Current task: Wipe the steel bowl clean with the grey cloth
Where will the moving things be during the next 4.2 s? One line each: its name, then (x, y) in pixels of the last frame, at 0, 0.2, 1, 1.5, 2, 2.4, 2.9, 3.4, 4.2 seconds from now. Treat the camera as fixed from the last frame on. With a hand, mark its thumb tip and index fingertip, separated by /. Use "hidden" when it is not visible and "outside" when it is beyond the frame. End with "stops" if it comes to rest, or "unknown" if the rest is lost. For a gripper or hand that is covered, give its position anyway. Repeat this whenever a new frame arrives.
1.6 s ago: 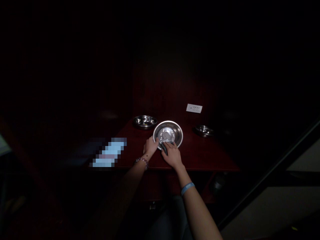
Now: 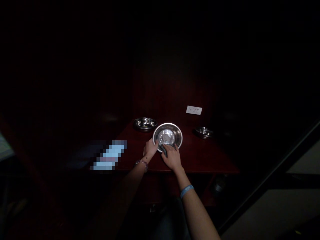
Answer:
right hand: (163, 153)/(162, 146) (162, 153)/(161, 145) (163, 153)/(162, 146) (164, 153)/(162, 146) (164, 153)/(162, 145) (164, 153)/(163, 145) (163, 153)/(163, 145) (164, 153)/(163, 145) (167, 151)/(168, 144)

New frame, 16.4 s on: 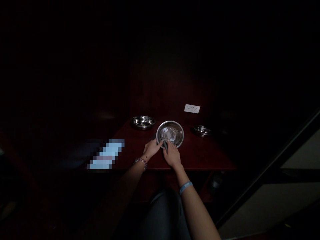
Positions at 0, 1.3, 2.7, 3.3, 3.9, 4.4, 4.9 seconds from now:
left hand: (163, 142)/(161, 142) (164, 142)/(161, 139) (162, 141)/(159, 137) stops

